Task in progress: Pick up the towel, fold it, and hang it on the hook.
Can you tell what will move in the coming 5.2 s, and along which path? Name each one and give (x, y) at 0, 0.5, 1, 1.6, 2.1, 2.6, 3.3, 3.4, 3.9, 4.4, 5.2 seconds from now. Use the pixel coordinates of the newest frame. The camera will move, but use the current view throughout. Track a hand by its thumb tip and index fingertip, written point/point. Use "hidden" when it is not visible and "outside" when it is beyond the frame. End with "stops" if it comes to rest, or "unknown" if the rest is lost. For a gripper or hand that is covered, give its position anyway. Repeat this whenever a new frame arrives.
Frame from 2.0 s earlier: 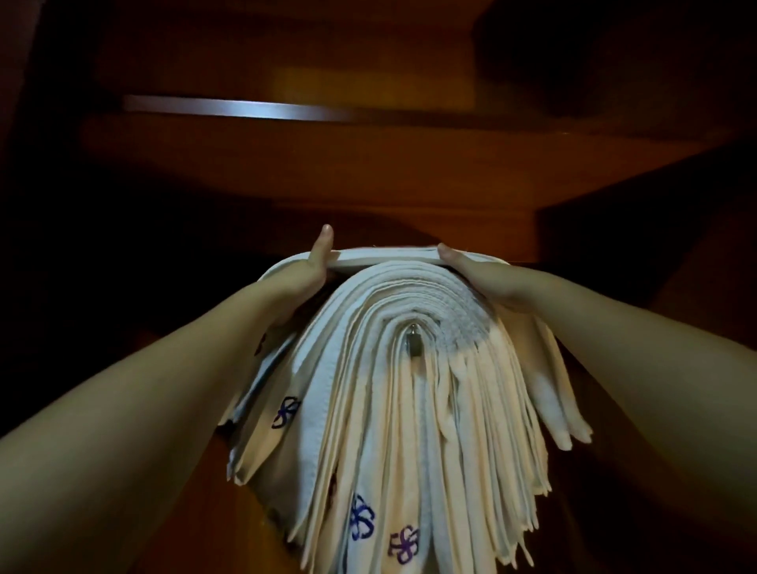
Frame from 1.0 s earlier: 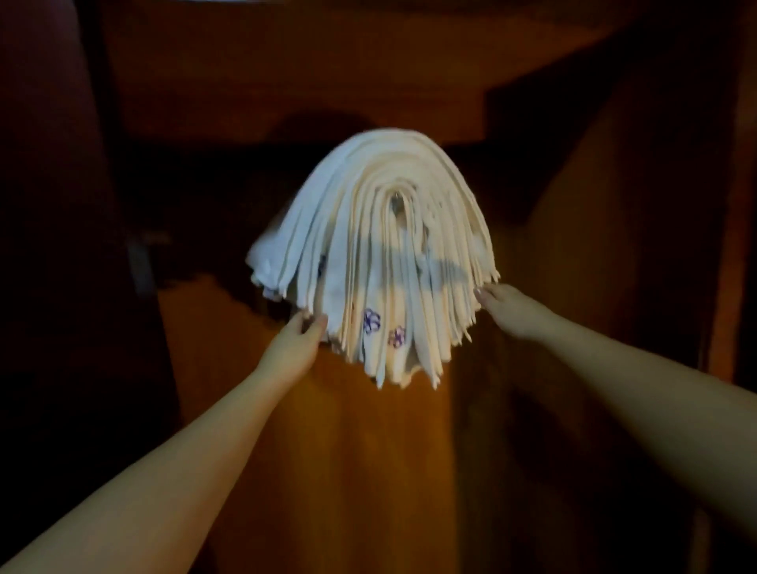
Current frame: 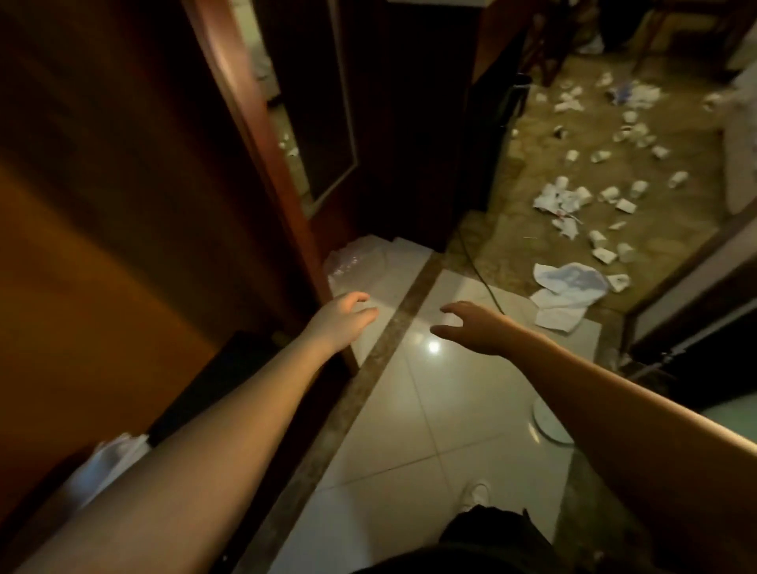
white towel with red flower: (568, 292) (568, 292) (568, 292) (568, 292) (567, 294) (573, 263) (567, 180) (562, 169) (530, 165) (495, 207) (206, 518)
left hand: (378, 308)/(369, 294) (512, 239)/(502, 239) (529, 221)/(524, 226) (539, 284)/(535, 289) (553, 317)/(548, 322) (565, 274)/(564, 278) (578, 160)/(580, 160) (575, 145)/(577, 145) (548, 93)/(547, 97) (515, 85)/(504, 93) outside
right hand: (430, 329)/(442, 308) (551, 270)/(559, 276) (571, 257)/(577, 271) (557, 308)/(563, 319) (549, 325)/(560, 326) (557, 295)/(566, 293) (579, 152)/(574, 145) (572, 139)/(565, 133) (553, 91)/(543, 100) (492, 77)/(484, 75) (252, 248)/(268, 244)

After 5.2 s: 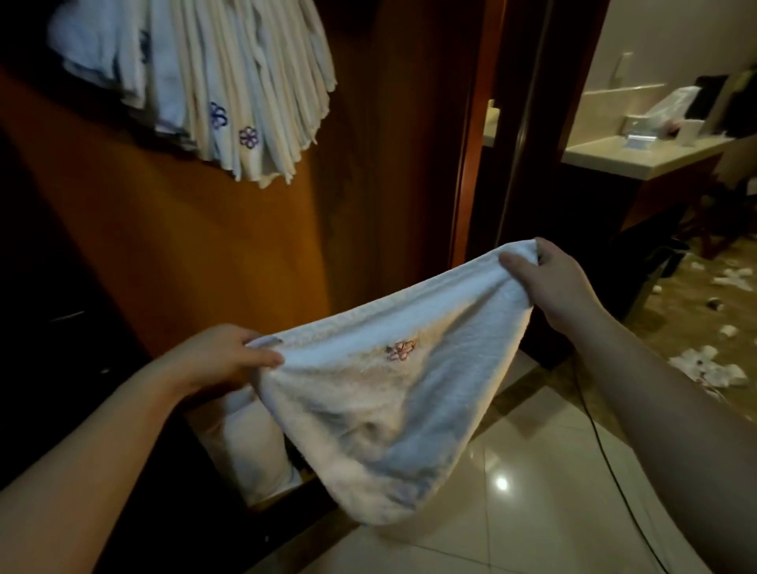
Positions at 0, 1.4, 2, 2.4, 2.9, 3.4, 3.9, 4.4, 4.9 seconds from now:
white towel with red flower: (396, 385) outside (365, 560) (403, 542) (421, 504) (401, 501) (378, 520) (357, 563) (393, 571)
left hand: (283, 365)/(275, 368) (310, 486)/(348, 443) (306, 471)/(293, 382) (300, 458)/(265, 456) (307, 389)/(291, 382) (266, 380)/(285, 400) (270, 415)/(301, 415) (276, 426)/(302, 424) (333, 497)/(365, 513)
right hand: (502, 248)/(503, 251) (332, 476)/(321, 413) (383, 392)/(354, 405) (484, 349)/(445, 352) (554, 318)/(488, 317) (546, 295)/(482, 295) (524, 315)/(470, 321) (431, 399)/(401, 387) (430, 469)/(391, 459)

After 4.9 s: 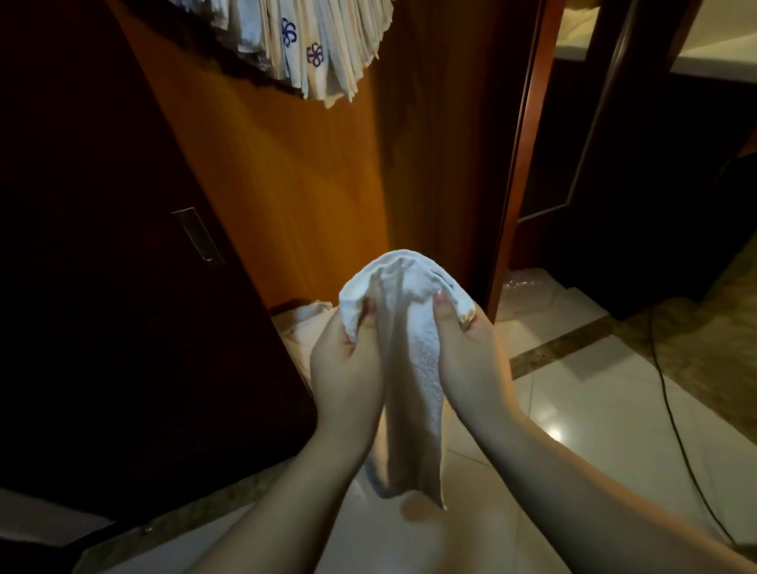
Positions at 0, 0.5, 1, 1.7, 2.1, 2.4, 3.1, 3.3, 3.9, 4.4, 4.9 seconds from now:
white towel with red flower: (408, 367) (442, 375) (418, 359) (449, 332) (397, 295) (386, 273) (396, 272) (396, 274) (409, 261) (408, 134) (428, 77)
left hand: (366, 304)/(388, 318) (438, 328)/(423, 281) (389, 277)/(361, 241) (442, 225)/(444, 233) (396, 138)/(395, 146) (354, 108)/(348, 114) (334, 82)/(320, 88) (335, 89)/(320, 94) (315, 182)/(341, 208) (408, 231)/(378, 190) (370, 263)/(374, 248)
right hand: (440, 291)/(414, 294) (445, 293)/(407, 290) (424, 244)/(402, 253) (502, 147)/(427, 177) (456, 243)/(398, 267) (404, 280)/(412, 255) (415, 329)/(400, 319) (415, 327)/(396, 322) (428, 183)/(386, 208) (423, 84)/(404, 110) outside/(445, 45)

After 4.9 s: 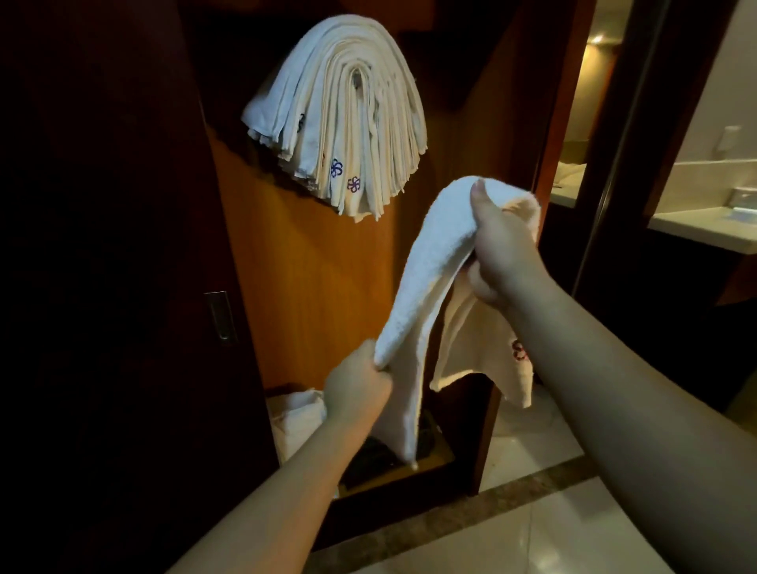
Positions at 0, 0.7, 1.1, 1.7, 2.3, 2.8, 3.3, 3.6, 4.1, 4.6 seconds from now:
white towel with red flower: (447, 231) (456, 240) (430, 258) (423, 284) (382, 207) (332, 124) (336, 84) (336, 53) outside (341, 5)
left hand: (379, 368)/(385, 355) (267, 285)/(264, 279) (258, 306)/(259, 284) (247, 347)/(261, 365) (330, 382)/(317, 366) (331, 179)/(373, 184) (276, 95)/(328, 145) (262, 34)/(295, 78) outside outside/(285, 10)
right hand: (471, 186)/(462, 212) (535, 177)/(531, 201) (525, 207)/(520, 222) (518, 241)/(504, 240) (418, 153)/(411, 180) (344, 75)/(360, 108) (368, 34)/(385, 66) (387, 23)/(390, 61) outside outside/(378, 4)

